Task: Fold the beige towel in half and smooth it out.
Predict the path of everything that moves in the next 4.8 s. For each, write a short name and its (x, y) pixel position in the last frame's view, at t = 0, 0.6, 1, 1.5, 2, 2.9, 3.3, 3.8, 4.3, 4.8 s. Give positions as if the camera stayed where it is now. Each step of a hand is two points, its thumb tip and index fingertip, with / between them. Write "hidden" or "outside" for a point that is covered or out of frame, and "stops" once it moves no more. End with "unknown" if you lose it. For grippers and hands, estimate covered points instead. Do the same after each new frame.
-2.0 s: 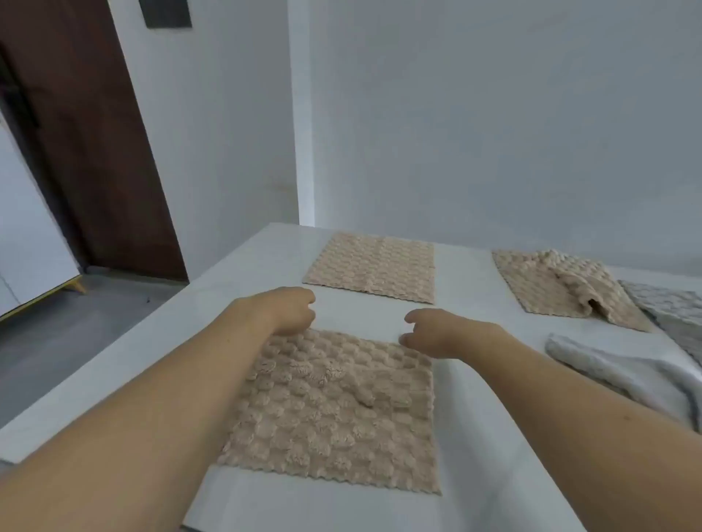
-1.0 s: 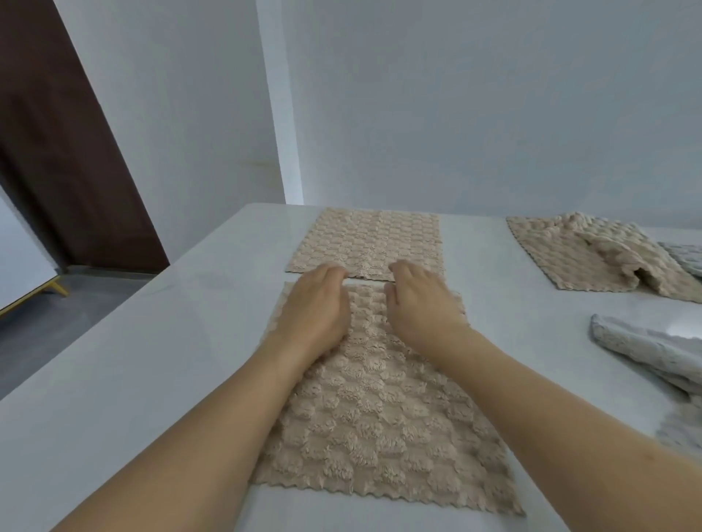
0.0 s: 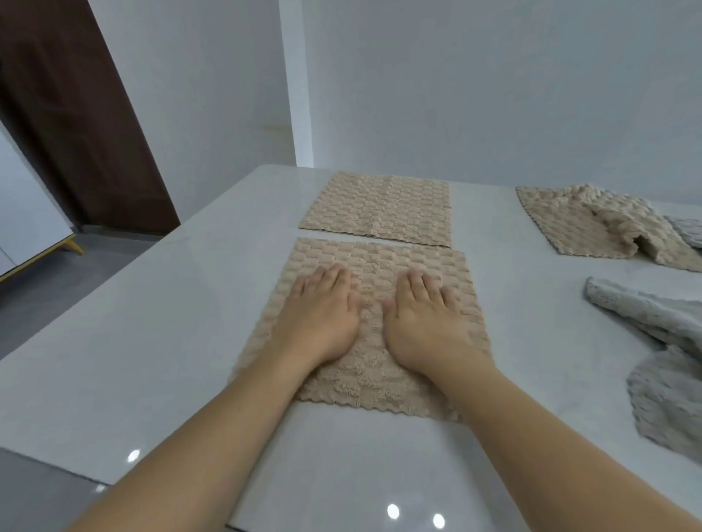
beige textured towel: (371, 313) (371, 313) (372, 319) (381, 324) (378, 332) (378, 330) (378, 330) (380, 330) (380, 340) (372, 313)
left hand: (356, 289)/(347, 260) (336, 327)/(325, 290) (327, 397)/(337, 377) (337, 401)/(336, 399) (370, 261)/(366, 261) (335, 313)/(305, 283) (314, 335)/(284, 295) (335, 418)/(344, 398) (344, 366)/(337, 387) (311, 260)/(308, 279)
right hand: (388, 290)/(404, 263) (411, 336)/(420, 299) (401, 388)/(407, 350) (467, 408)/(451, 394) (393, 269)/(399, 246) (432, 321)/(451, 280) (458, 350)/(470, 307) (397, 418)/(412, 393) (481, 385)/(497, 394) (433, 280)/(442, 287)

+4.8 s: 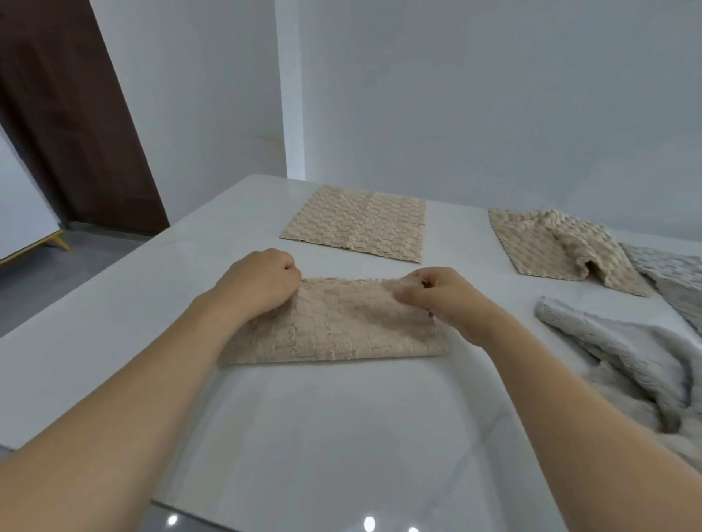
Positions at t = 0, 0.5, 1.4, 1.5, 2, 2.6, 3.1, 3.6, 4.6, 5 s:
beige textured towel: (340, 321) (344, 319) (354, 318) (359, 319) (369, 310) (369, 310) (369, 310) (369, 310) (369, 311) (384, 318)
left hand: (284, 270)/(281, 287) (300, 267)/(293, 267) (303, 271)/(298, 275) (308, 269)/(303, 273) (312, 248)/(315, 240) (333, 295)/(324, 267) (357, 296)/(348, 270) (365, 292)/(355, 267) (319, 276)/(317, 271) (334, 287)/(344, 280)
right hand: (395, 293)/(403, 300) (400, 277)/(401, 279) (422, 276)/(422, 274) (425, 275)/(427, 265) (416, 259)/(417, 248) (416, 291)/(424, 270) (403, 295)/(408, 272) (391, 288)/(396, 267) (428, 287)/(444, 275) (416, 280)/(427, 272)

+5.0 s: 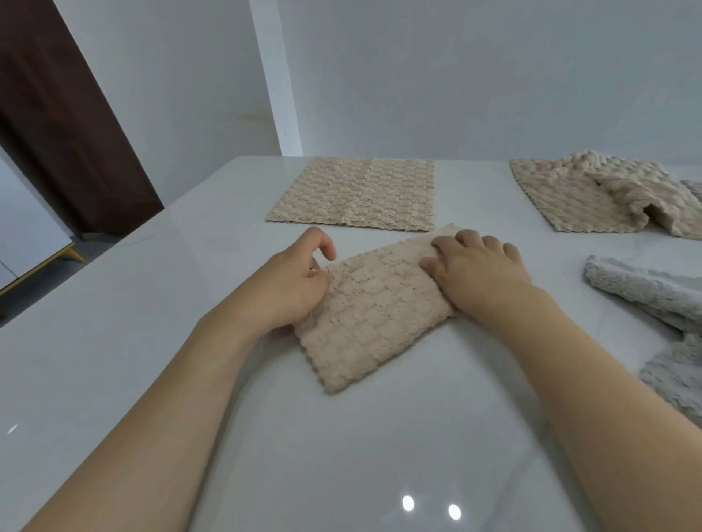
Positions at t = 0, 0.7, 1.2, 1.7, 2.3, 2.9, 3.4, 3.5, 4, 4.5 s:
beige textured towel: (393, 301) (394, 299) (402, 301) (408, 293) (375, 317) (374, 317) (378, 306) (379, 306) (381, 312) (391, 298)
left hand: (325, 270)/(335, 261) (321, 273)/(313, 282) (305, 283)/(350, 292) (341, 284)/(347, 291) (353, 256)/(333, 283) (356, 258)/(334, 285) (333, 270)/(323, 285) (334, 270)/(326, 286) (342, 266)/(336, 281) (357, 256)/(333, 282)
right hand: (425, 252)/(440, 242) (405, 259)/(421, 237) (415, 256)/(424, 236) (437, 243)/(431, 234) (406, 240)/(410, 279) (401, 288)/(452, 310) (422, 253)/(442, 269) (425, 250)/(433, 264) (410, 267)/(425, 273) (391, 239)/(426, 263)

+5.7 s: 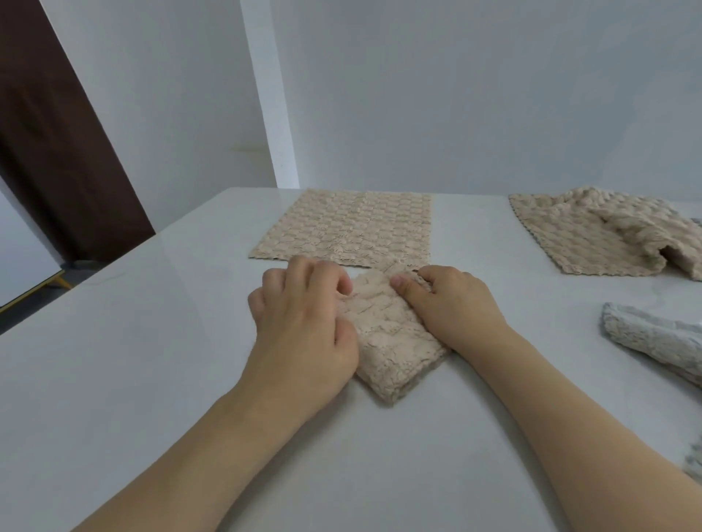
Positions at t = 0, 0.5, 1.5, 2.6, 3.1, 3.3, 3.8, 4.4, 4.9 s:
beige textured towel: (382, 326) (385, 309) (381, 318) (382, 340) (369, 346) (377, 343) (374, 346) (343, 349) (162, 299)
left hand: (342, 314)/(349, 291) (396, 336)/(391, 333) (376, 366)/(386, 347) (341, 315)/(361, 305) (307, 321)/(297, 290) (361, 319)/(347, 276) (349, 333)/(345, 293) (298, 342)/(280, 336) (116, 289)/(123, 282)
right hand: (394, 271)/(429, 301) (395, 272)/(425, 301) (403, 269)/(428, 298) (413, 284)/(421, 276) (421, 304)/(420, 278) (399, 310)/(393, 274) (403, 313)/(398, 282) (371, 303)/(395, 298) (216, 269)/(228, 273)

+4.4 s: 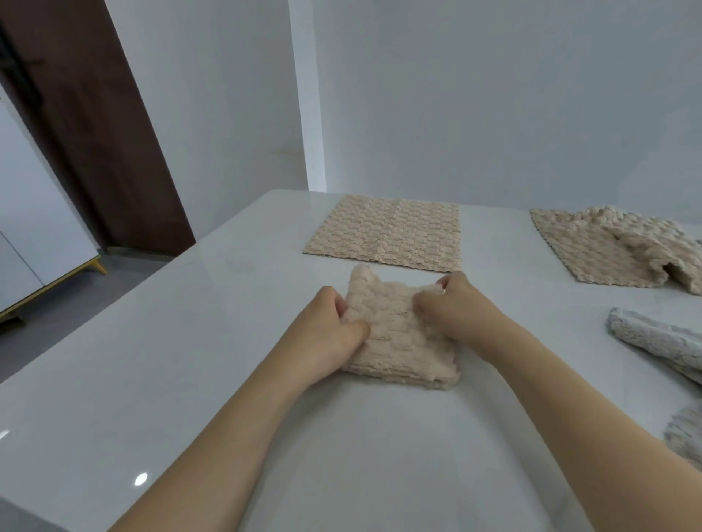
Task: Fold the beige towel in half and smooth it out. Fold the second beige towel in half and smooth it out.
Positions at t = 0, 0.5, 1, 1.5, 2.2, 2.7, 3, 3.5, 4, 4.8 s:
beige textured towel: (397, 330) (240, 284) (212, 260) (206, 259) stops
beige textured towel: (391, 231) (391, 231) (391, 231) (391, 231) (389, 235) (413, 307) (416, 326) stops
left hand: (363, 322)/(349, 317) (204, 273)/(207, 268) (173, 255)/(162, 255) (331, 261)/(333, 227) (362, 256)/(362, 253) (386, 352)/(388, 360) (402, 313)/(387, 323) (368, 273)/(364, 253) (353, 273)/(347, 253) (394, 292)/(380, 265)
right hand: (418, 296)/(436, 294) (284, 261)/(292, 266) (253, 236)/(256, 239) (392, 250)/(402, 233) (434, 259)/(427, 254) (486, 358)/(492, 368) (478, 308)/(473, 308) (415, 273)/(410, 254) (436, 272)/(432, 253) (427, 290)/(425, 265)

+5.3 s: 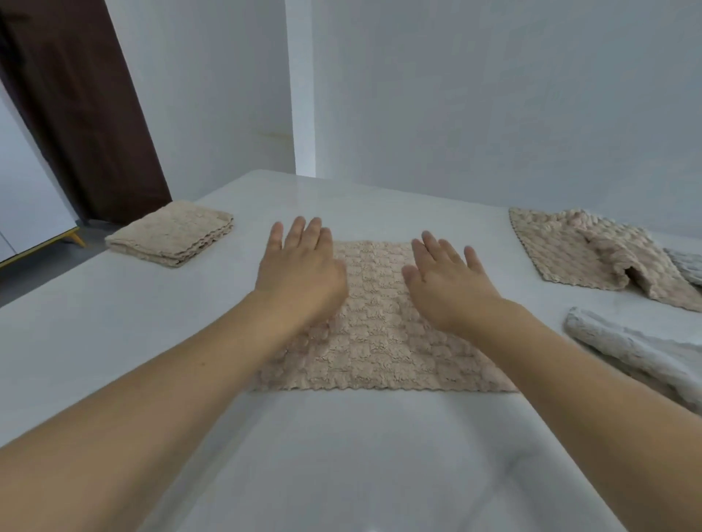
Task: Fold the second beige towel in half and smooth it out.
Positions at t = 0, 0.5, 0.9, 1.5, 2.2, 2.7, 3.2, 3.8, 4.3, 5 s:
beige textured towel: (375, 309) (375, 309) (375, 309) (375, 309) (375, 309) (375, 309) (375, 309) (376, 331) (375, 306) (366, 304)
left hand: (337, 258)/(323, 225) (307, 314)/(300, 280) (350, 223)/(343, 198) (305, 253)/(298, 234) (335, 285)/(326, 257) (363, 327)/(351, 289) (299, 319)/(289, 285) (339, 395)/(329, 413) (299, 252)/(295, 266) (308, 255)/(303, 263)
right hand: (412, 270)/(420, 241) (442, 317)/(443, 286) (384, 241)/(387, 215) (429, 260)/(431, 243) (408, 279)/(410, 256) (400, 316)/(407, 285) (462, 323)/(469, 295) (455, 416)/(433, 379) (445, 261)/(487, 278) (431, 259)/(431, 265)

